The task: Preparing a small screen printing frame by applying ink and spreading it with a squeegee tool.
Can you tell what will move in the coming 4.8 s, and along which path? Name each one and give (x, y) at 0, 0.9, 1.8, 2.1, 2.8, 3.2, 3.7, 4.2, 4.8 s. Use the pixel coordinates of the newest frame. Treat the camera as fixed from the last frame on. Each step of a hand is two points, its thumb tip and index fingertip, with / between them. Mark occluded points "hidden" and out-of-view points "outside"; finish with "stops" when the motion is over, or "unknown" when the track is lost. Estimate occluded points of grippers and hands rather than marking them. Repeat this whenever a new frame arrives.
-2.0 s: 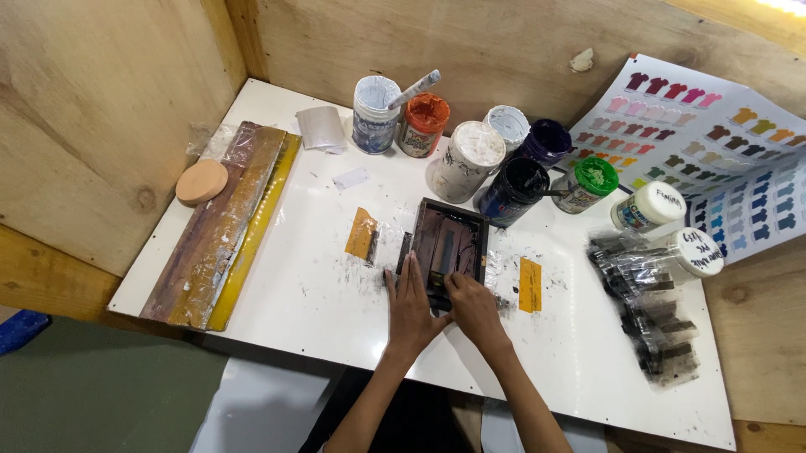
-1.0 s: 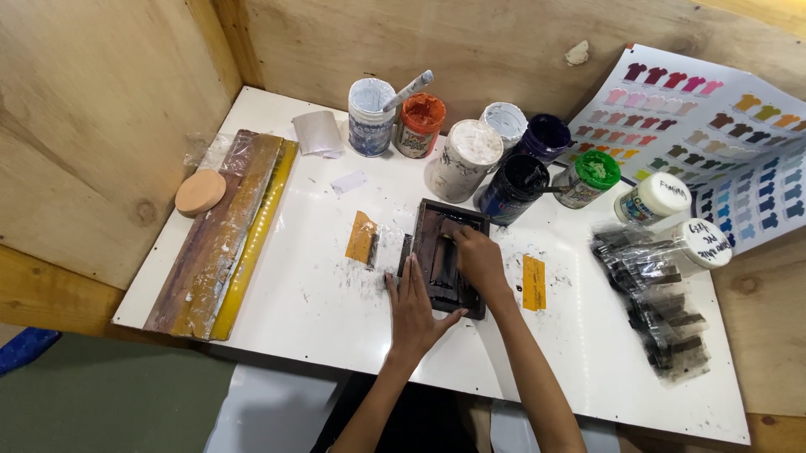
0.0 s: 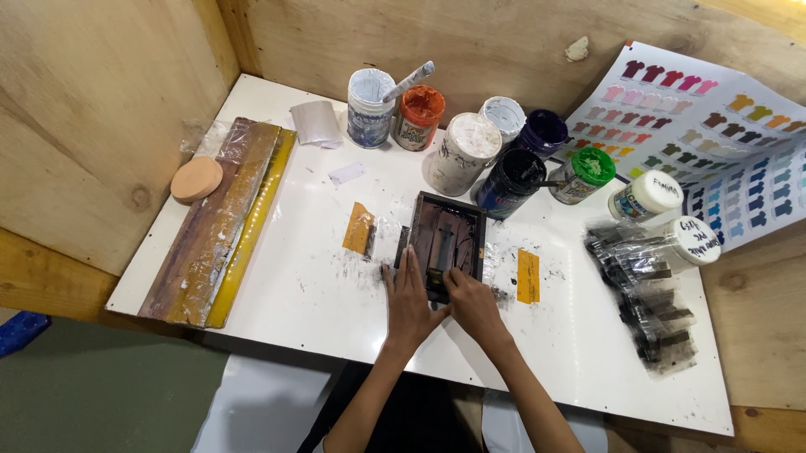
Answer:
small yellow ink-stained squeegee: (437, 278) (443, 271) (444, 246) (444, 237) (448, 221) (451, 216) (447, 221) (446, 236) (436, 276)
right hand: (456, 291)/(444, 278) (453, 279)/(448, 263) (451, 248)/(452, 237) (451, 240)/(454, 229) (455, 224)/(459, 215) (460, 217)/(461, 209) (458, 226)/(455, 220) (457, 243)/(449, 239) (456, 281)/(444, 274)

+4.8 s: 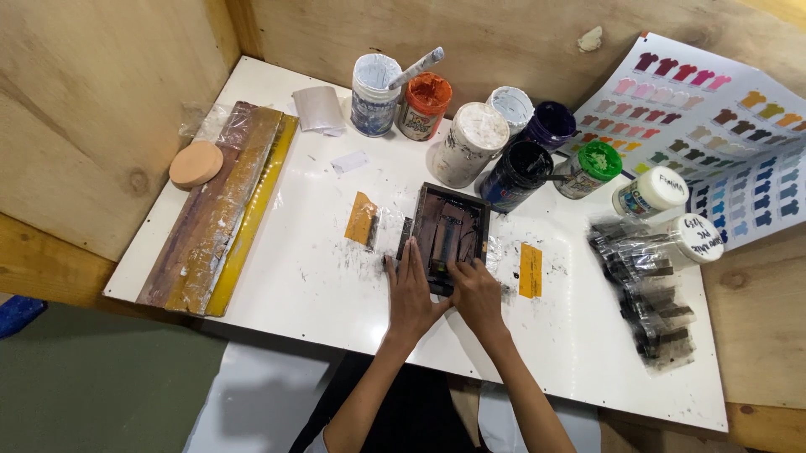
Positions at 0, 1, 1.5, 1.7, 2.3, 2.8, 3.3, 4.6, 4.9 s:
small yellow ink-stained squeegee: (440, 268) (447, 193) (444, 248) (441, 270) (480, 234) (502, 249) stops
left hand: (455, 296)/(416, 242) (463, 295)/(417, 241) (457, 294)/(418, 242) (453, 299)/(418, 243) (464, 297)/(420, 244) (460, 301)/(421, 245) (373, 241)/(364, 217) (348, 239)/(349, 223) (349, 239)/(350, 225)
right hand: (460, 274)/(447, 266) (461, 223)/(456, 219) (461, 261)/(450, 254) (459, 276)/(446, 268) (472, 215)/(470, 208) (484, 206)/(499, 190) (486, 284)/(494, 273) (470, 299)/(472, 286) (475, 297)/(479, 283)

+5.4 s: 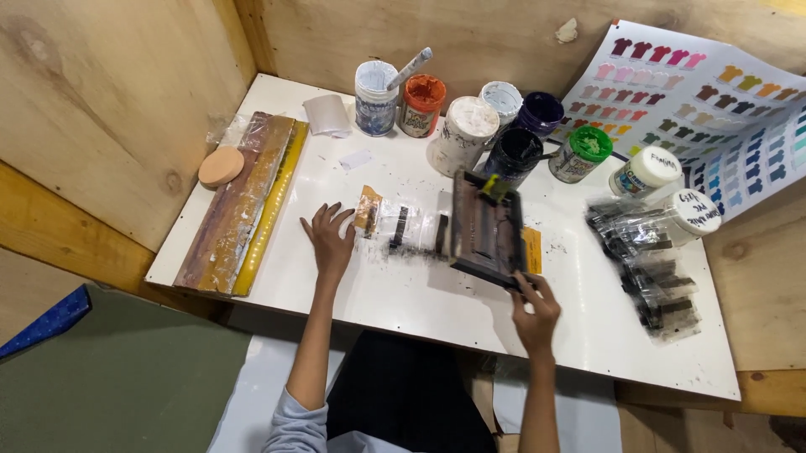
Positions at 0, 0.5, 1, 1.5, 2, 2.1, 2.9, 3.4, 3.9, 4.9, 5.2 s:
small black screen printing frame: (487, 230) (505, 240) (476, 237) stops
small yellow ink-stained squeegee: (496, 187) (496, 187) (496, 187) (496, 187) (496, 187) (496, 187) (484, 182) (481, 177) (473, 186) (464, 242) (481, 196)
left hand: (352, 227)/(354, 213) (349, 225)/(350, 211) (349, 226)/(349, 212) (349, 224)/(349, 212) (379, 236)/(369, 217) (429, 261)/(416, 233) (494, 286)/(458, 239) (491, 286)/(452, 240) (491, 286)/(450, 239) stops
right hand: (513, 287)/(516, 272) (522, 304)/(524, 290) (497, 291)/(496, 281) (497, 291)/(494, 281) (501, 265)/(504, 251) (502, 235)/(505, 225) (486, 206)/(487, 200) (486, 202)/(487, 196) (484, 215)/(478, 210) (485, 269)/(473, 261) (495, 229)/(495, 225)

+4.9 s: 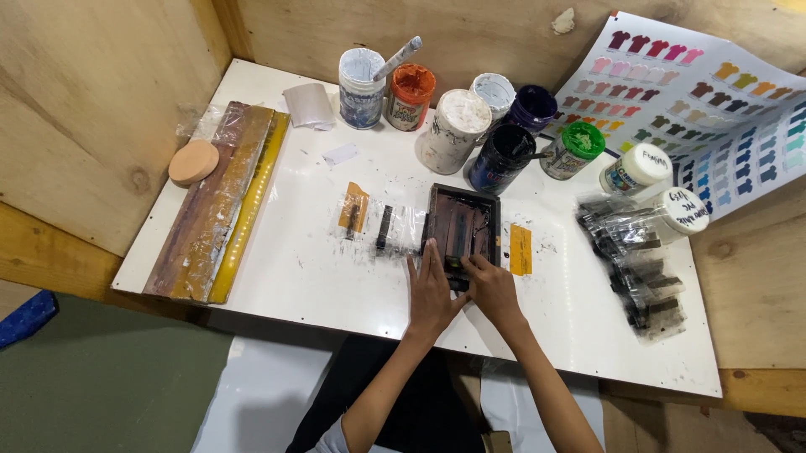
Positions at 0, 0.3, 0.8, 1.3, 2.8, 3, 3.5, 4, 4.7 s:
small yellow ink-stained squeegee: (455, 263) (477, 222) (479, 204) (480, 199) (477, 201) (470, 199) (462, 208) (457, 252) (466, 259)
right hand: (473, 270)/(461, 262) (484, 231)/(484, 226) (485, 211)/(485, 208) (486, 205)/(482, 200) (482, 204)/(482, 198) (474, 201)/(473, 197) (472, 209)/(466, 205) (472, 254)/(463, 250) (475, 259)/(475, 252)

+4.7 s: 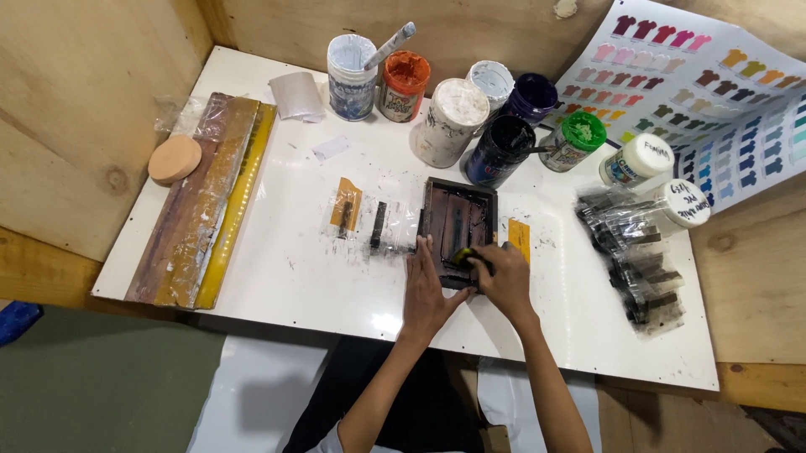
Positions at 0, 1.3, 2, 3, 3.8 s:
small yellow ink-stained squeegee: (462, 257) (457, 206) (457, 194) stops
left hand: (468, 290)/(423, 239) (475, 287)/(425, 238) (474, 288)/(425, 237) (337, 226)/(330, 211) (336, 230)/(321, 212)
right hand: (471, 257)/(471, 250) (464, 211)/(466, 199) (463, 196)/(467, 183) (495, 227)/(503, 227) (489, 230)/(493, 226)

